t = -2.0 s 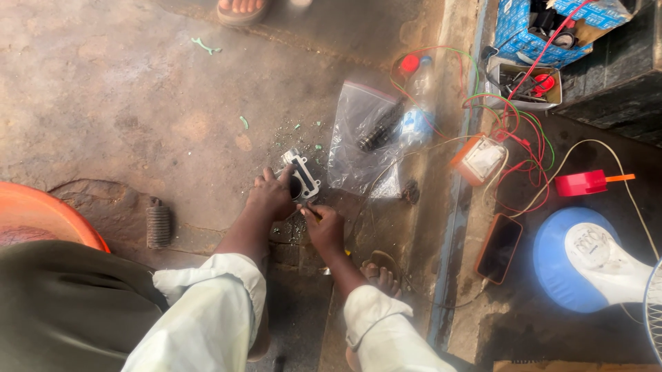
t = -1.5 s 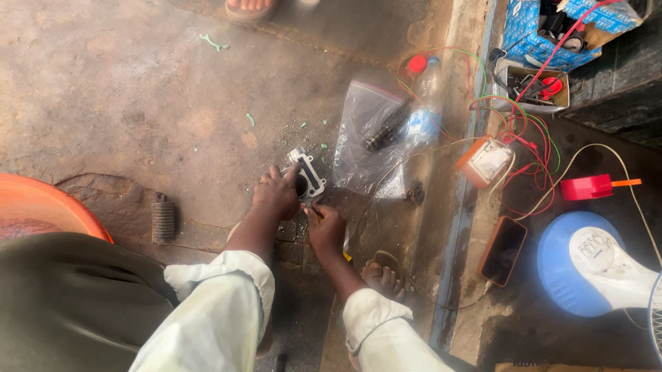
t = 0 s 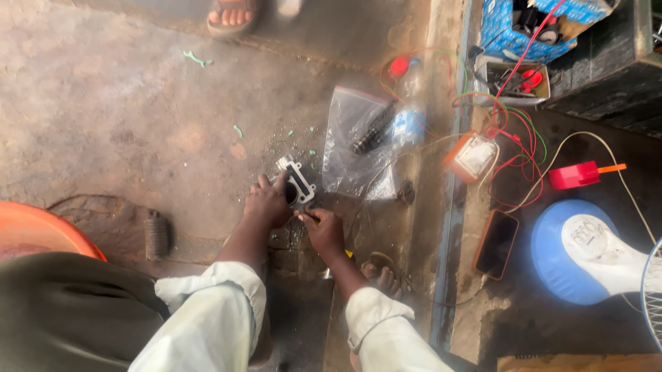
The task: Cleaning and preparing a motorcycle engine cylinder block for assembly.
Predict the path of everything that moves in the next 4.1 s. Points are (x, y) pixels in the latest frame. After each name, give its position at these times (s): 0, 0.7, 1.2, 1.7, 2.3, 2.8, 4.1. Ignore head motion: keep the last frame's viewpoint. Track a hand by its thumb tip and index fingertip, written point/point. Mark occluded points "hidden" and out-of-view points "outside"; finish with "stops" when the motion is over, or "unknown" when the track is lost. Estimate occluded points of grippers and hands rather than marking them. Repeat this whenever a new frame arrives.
yellow utility knife: (328, 234) (330, 236) hidden hidden hidden (441, 240) hidden
small dark brush: (405, 192) (405, 192) (405, 192) (405, 192) (405, 192) (409, 191) (317, 216)
left hand: (298, 215)/(285, 171) (298, 214)/(287, 169) (299, 225)/(287, 167) (290, 211)/(286, 167) (285, 217)/(283, 165) (298, 178)/(264, 165) (266, 162)/(264, 169)
right hand: (300, 215)/(306, 209) (301, 216)/(306, 211) (314, 205)/(319, 202) (313, 174)/(313, 169) (372, 172)/(368, 167) (405, 199)/(409, 195) (319, 223)/(312, 220)

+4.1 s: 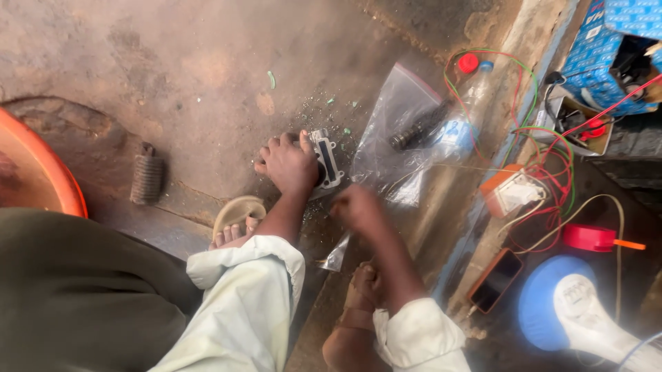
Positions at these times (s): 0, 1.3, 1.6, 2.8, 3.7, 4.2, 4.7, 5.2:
silver engine cylinder block: (323, 165) (329, 182) (327, 178) (314, 186) (321, 174) stops
yellow utility knife: hidden (392, 249) (385, 242) (357, 221) (361, 222) stops
small dark brush: (337, 206) (405, 202) (404, 204) (402, 208) stops
left hand: (303, 133)/(294, 138) (333, 219)/(320, 148) (317, 215)/(313, 150) (287, 210)/(326, 158) (319, 140)/(289, 129) (318, 141)/(291, 129) stops
right hand: (338, 214)/(331, 208) (406, 196)/(400, 203) (389, 199)/(390, 203) (342, 190)/(345, 184) (327, 200)/(331, 193) stops

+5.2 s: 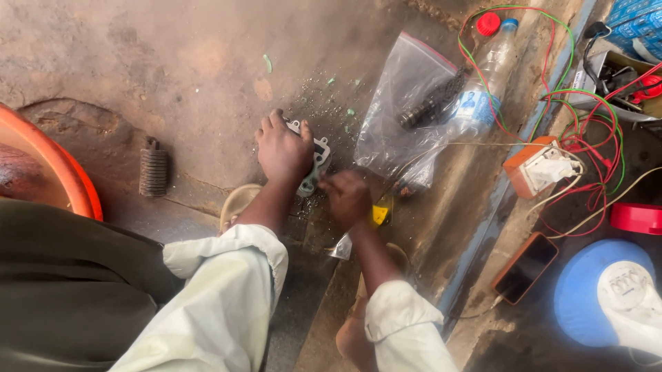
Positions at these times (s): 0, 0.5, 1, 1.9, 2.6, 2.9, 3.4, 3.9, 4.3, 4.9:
yellow utility knife: (359, 204) (358, 204) (355, 209) (356, 183) (358, 196) (358, 196) (355, 198) (354, 202) stops
right hand: (318, 185)/(320, 181) (319, 186)/(320, 180) (321, 187)/(324, 185) (342, 166)/(339, 156) (320, 172)/(323, 167) (325, 169)/(325, 161) (324, 172)/(323, 169) stops

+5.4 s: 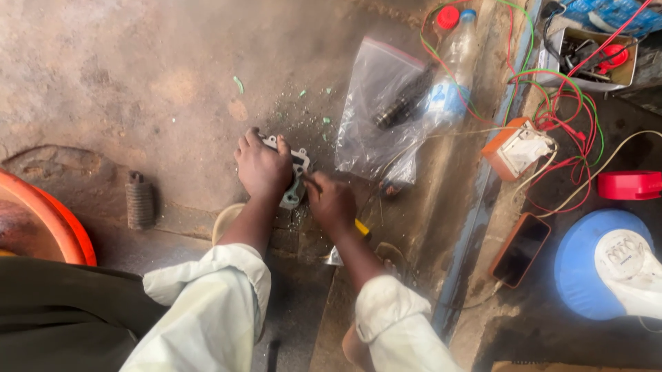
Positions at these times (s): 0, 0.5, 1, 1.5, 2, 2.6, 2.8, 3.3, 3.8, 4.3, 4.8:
right hand: (305, 184)/(309, 183) (303, 190)/(305, 185) (301, 184)/(301, 177) (303, 183)/(303, 174) (303, 179)/(305, 175) (302, 187)/(302, 181) (304, 181)/(305, 179) (304, 182)/(306, 181) (304, 185)/(306, 182) (306, 182)/(307, 179) (303, 181)/(302, 171)

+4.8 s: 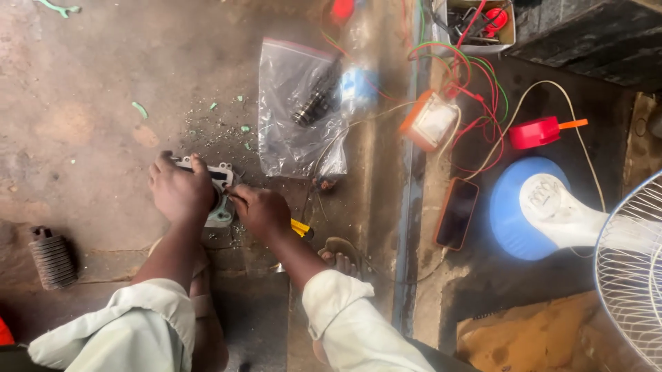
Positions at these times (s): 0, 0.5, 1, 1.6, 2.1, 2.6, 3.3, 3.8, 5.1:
yellow utility knife: (275, 215) (273, 213) (274, 220) (279, 221) (274, 213) (275, 229) (272, 223) (276, 212) (285, 219)
left hand: (194, 157)/(167, 154) (193, 158)/(165, 157) (201, 161)/(169, 161) (199, 161)/(171, 157) (199, 168)/(169, 165) (197, 171)/(167, 167) (197, 168)/(168, 164) (196, 168)/(169, 165) (248, 219)/(175, 203)
right hand: (231, 198)/(229, 188) (230, 200)/(231, 195) (230, 207)/(233, 201) (234, 204)/(238, 200) (239, 211)/(242, 208) (232, 208)/(234, 202) (232, 204)/(232, 197) (236, 194)/(237, 187) (240, 219)/(241, 208)

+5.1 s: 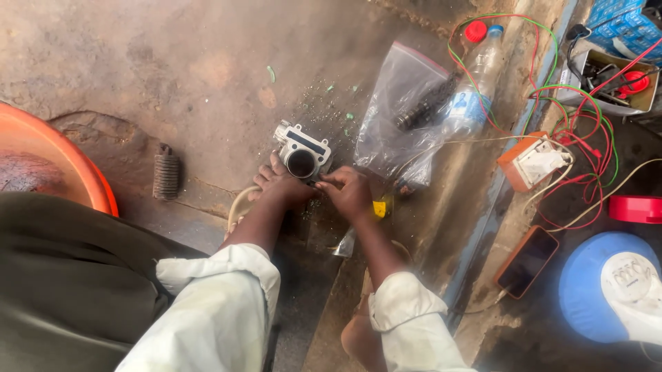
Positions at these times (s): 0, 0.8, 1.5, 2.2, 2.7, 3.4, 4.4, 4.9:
left hand: (324, 187)/(267, 151) (322, 196)/(268, 154) stops
right hand: (319, 184)/(322, 175) (323, 182)/(322, 178) (320, 182)/(322, 177) (325, 171)/(324, 165) (323, 165)/(323, 160) (326, 166)/(325, 162) stops

